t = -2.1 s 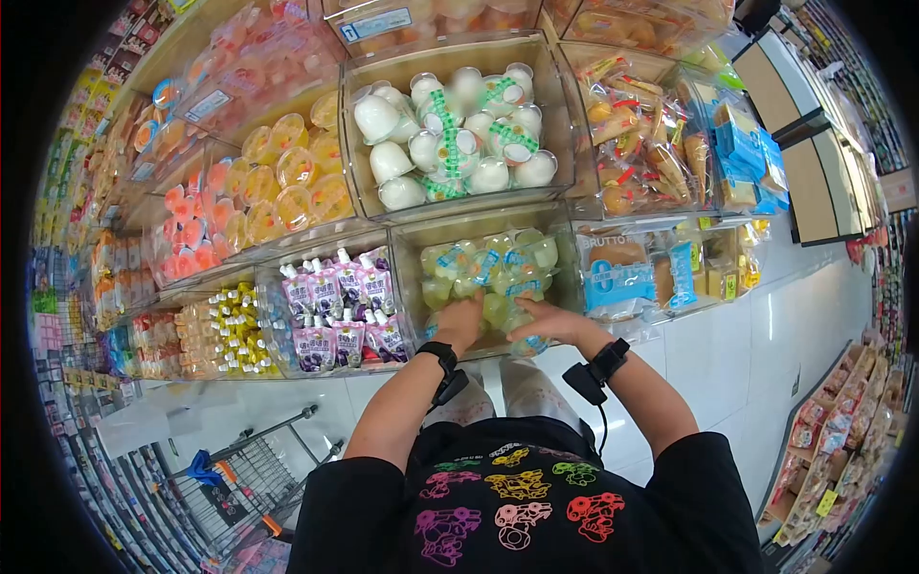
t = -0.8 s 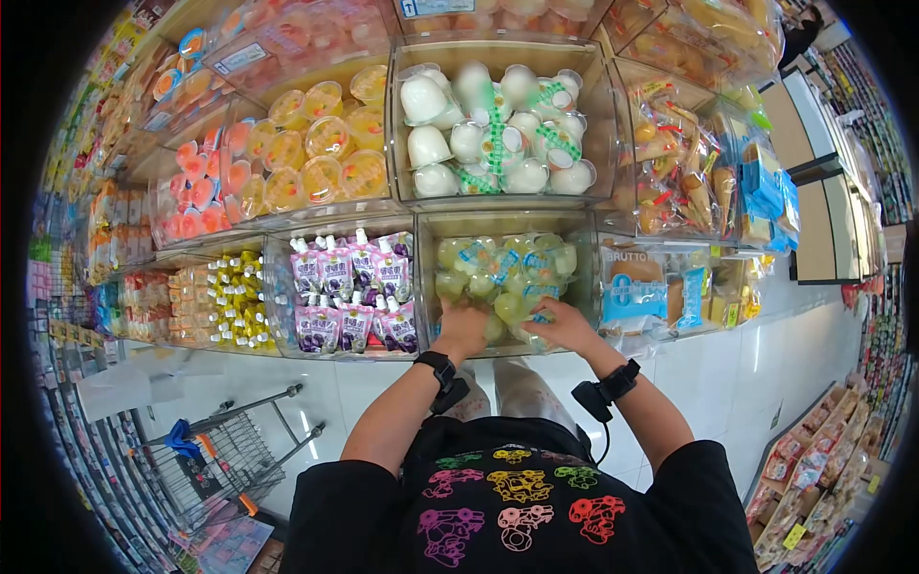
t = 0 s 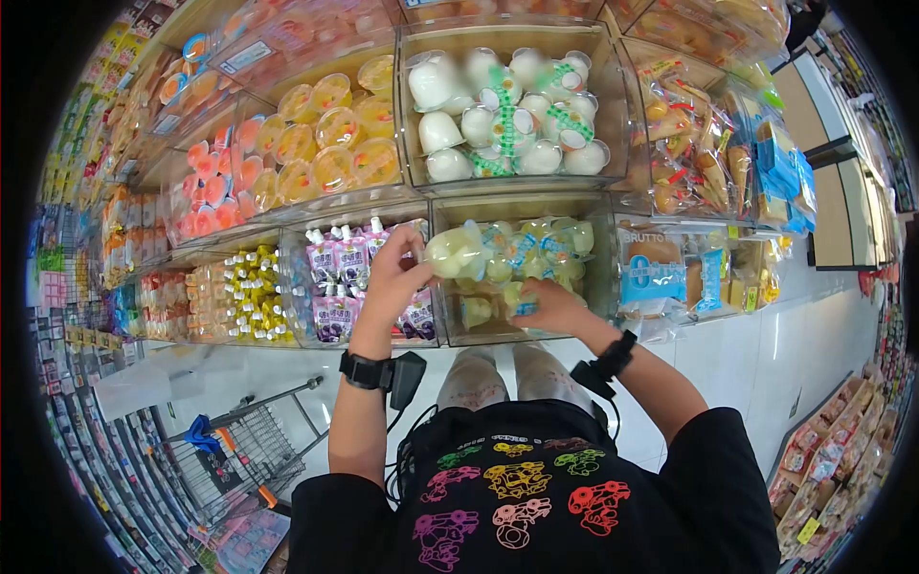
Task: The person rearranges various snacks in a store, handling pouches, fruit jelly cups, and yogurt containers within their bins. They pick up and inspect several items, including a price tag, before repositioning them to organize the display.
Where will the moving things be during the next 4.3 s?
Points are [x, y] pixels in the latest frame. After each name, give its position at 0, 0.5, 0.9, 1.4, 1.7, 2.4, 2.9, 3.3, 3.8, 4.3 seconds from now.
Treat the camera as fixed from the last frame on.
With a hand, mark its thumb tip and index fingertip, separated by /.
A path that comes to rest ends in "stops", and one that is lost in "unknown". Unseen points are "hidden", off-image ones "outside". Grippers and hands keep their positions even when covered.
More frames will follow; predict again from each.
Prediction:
pale green jelly cup pack with blue tape: [457, 253] [358, 296] [390, 315] [417, 313] [407, 319] [396, 322] [401, 320] [401, 325] [400, 316] [394, 320]
left hand: [433, 266]/[422, 253] [356, 320]/[367, 286] [408, 344]/[415, 304] [423, 342]/[420, 291] [416, 344]/[406, 296] [404, 342]/[396, 303] [409, 341]/[400, 303] [411, 345]/[402, 310] [411, 340]/[401, 301] [406, 344]/[393, 304]
right hand: [515, 321]/[523, 292] [472, 282]/[481, 244] [468, 251]/[479, 210] [493, 277]/[491, 237] [484, 259]/[489, 236] [488, 325]/[492, 312] [460, 274]/[454, 262] [461, 269]/[461, 269] [471, 299]/[466, 277] [480, 262]/[468, 240]

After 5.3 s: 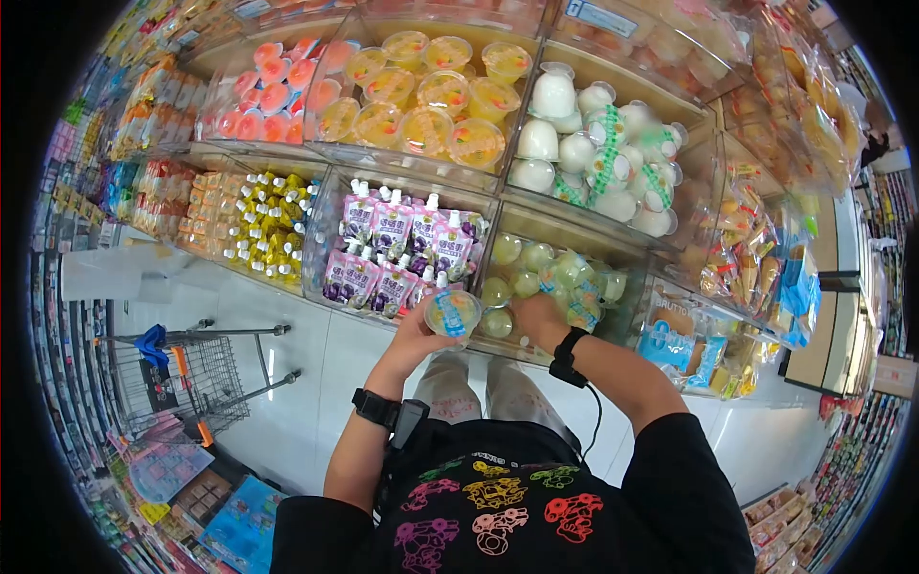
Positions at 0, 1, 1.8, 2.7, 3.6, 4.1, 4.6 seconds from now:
pale green jelly cup pack with blue tape: [451, 314] [533, 326] [509, 324] hidden hidden hidden hidden
left hand: [458, 340]/[456, 292] [522, 346]/[553, 295] [511, 352]/[517, 313] [517, 333]/[524, 293] [538, 304]/[527, 273] [485, 283]/[486, 258] [486, 301]/[489, 281]
right hand: [520, 314]/[521, 309] [534, 338]/[525, 302] [560, 363]/[553, 336] [556, 343]/[560, 316] [541, 344]/[558, 296] [514, 342]/[507, 318] [572, 277]/[560, 264]

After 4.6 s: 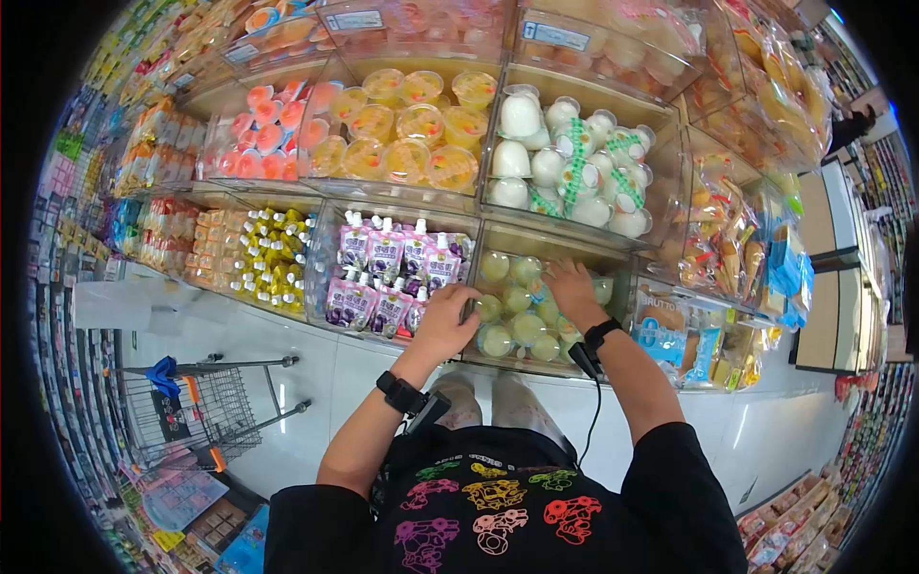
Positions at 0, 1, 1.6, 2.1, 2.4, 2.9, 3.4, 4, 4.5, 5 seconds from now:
pale green jelly cup pack with blue tape: [487, 309] [487, 309] hidden hidden hidden [494, 297] [496, 295] [442, 302] stops
pale green jelly cup pack with blue tape: [553, 291] [552, 284] [574, 282] [555, 288] [551, 287] [549, 287] [549, 287] [507, 280] [501, 281] [499, 277]
left hand: [473, 312]/[474, 294] [486, 296]/[487, 280] [551, 282]/[549, 276] [522, 300]/[514, 279] [511, 319]/[514, 295] [511, 335]/[520, 308] [499, 316]/[503, 302] [443, 310]/[431, 294] [443, 316]/[431, 300] [443, 319]/[434, 303]
right hand: [558, 285]/[546, 274] [538, 301]/[549, 266] [571, 309]/[582, 267] [557, 310]/[557, 268] [554, 302]/[546, 268] [589, 289]/[595, 276] [584, 292]/[592, 272] [503, 296]/[504, 256] [497, 307]/[498, 262] [489, 314]/[485, 291]

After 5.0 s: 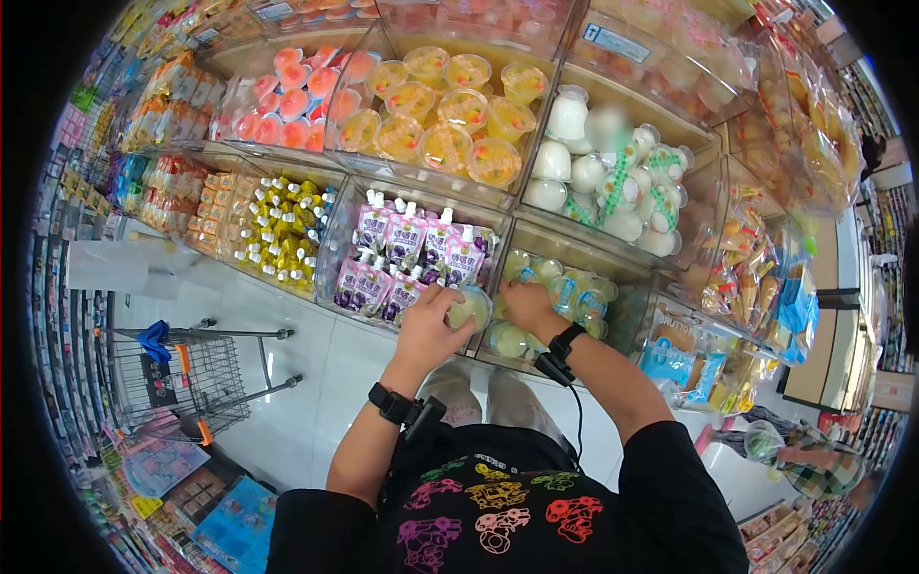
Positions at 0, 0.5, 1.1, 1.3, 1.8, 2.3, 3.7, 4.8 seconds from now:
pale green jelly cup pack with blue tape: [467, 309] [480, 306] [482, 306] [476, 309] [469, 307] [471, 309] [519, 318] hidden
pale green jelly cup pack with blue tape: [530, 334] [524, 334] [526, 313] [525, 306] [530, 313] [531, 313] hidden hidden
left hand: [469, 319]/[461, 302] [478, 314]/[469, 295] [479, 313]/[473, 297] [477, 317]/[467, 299] [469, 315]/[462, 298] [471, 316]/[464, 299] [523, 338]/[521, 329] [511, 338]/[513, 332]
right hand: [506, 314]/[505, 290] [541, 347]/[543, 324] [517, 345]/[525, 296] [515, 334]/[531, 280] [519, 344]/[528, 303] [518, 342]/[532, 305] [547, 349]/[550, 340] [567, 347]/[567, 342]

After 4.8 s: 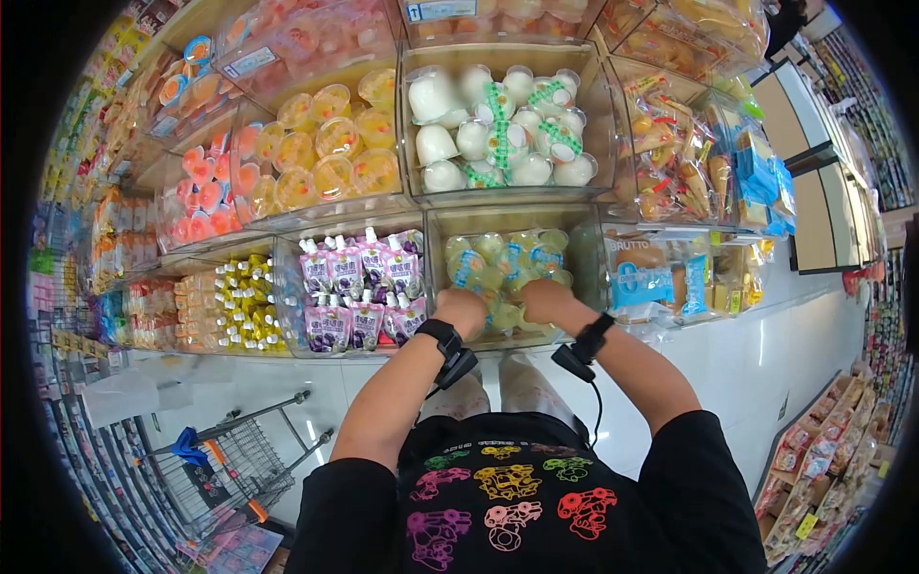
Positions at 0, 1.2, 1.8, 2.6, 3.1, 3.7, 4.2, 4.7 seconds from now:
pale green jelly cup pack with blue tape: [540, 310] [561, 296] [617, 345] [597, 317] [614, 325] [548, 305] [547, 286] [546, 281]
pale green jelly cup pack with blue tape: hidden hidden hidden hidden hidden [492, 320] [474, 341] [490, 339]
left hand: [473, 322]/[475, 316] [515, 314]/[513, 309] [512, 318]/[511, 310] [541, 311]/[537, 309] [533, 316]/[528, 308] [514, 309]/[504, 297] [495, 316]/[487, 309] [510, 307]/[501, 308]
right hand: [532, 310]/[531, 306] [559, 321]/[577, 279] [603, 364]/[628, 322] [588, 331]/[613, 302] [602, 340]/[628, 310] [559, 332]/[572, 283] [552, 308]/[558, 267] [537, 292]/[550, 267]

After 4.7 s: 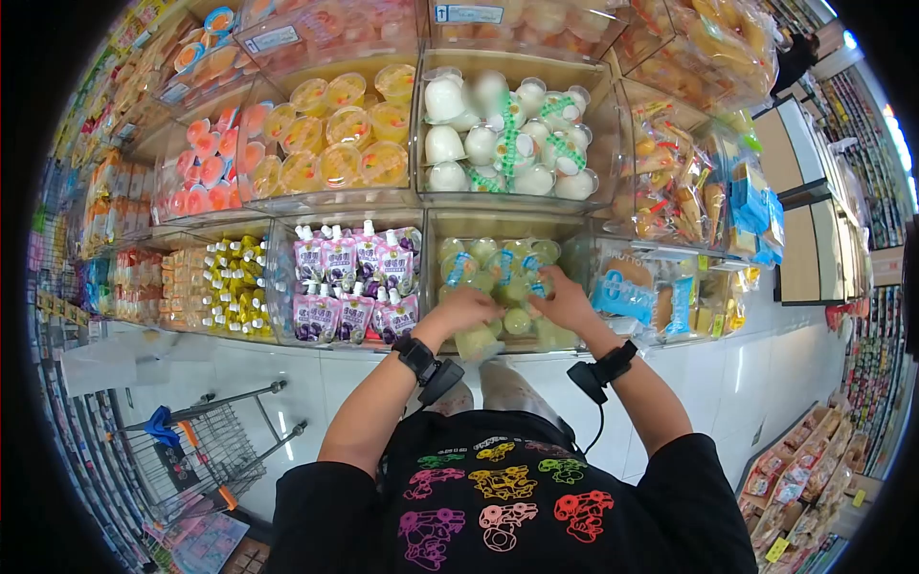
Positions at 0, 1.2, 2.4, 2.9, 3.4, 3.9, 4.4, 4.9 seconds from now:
pale green jelly cup pack with blue tape: [478, 342] [475, 362] [508, 322] [502, 307] hidden hidden hidden hidden
left hand: [501, 311]/[492, 311] [472, 327]/[482, 338] [498, 306]/[505, 301] [507, 306]/[500, 268] [510, 307]/[499, 267] [518, 276]/[517, 240] [522, 275]/[518, 235] [563, 256]/[534, 231]
right hand: [530, 298]/[543, 276] [494, 329]/[488, 290] [521, 346]/[510, 293] [526, 261]/[545, 229] [528, 251]/[558, 233] [523, 248]/[552, 229] [528, 292]/[564, 264] [535, 363]/[546, 340]

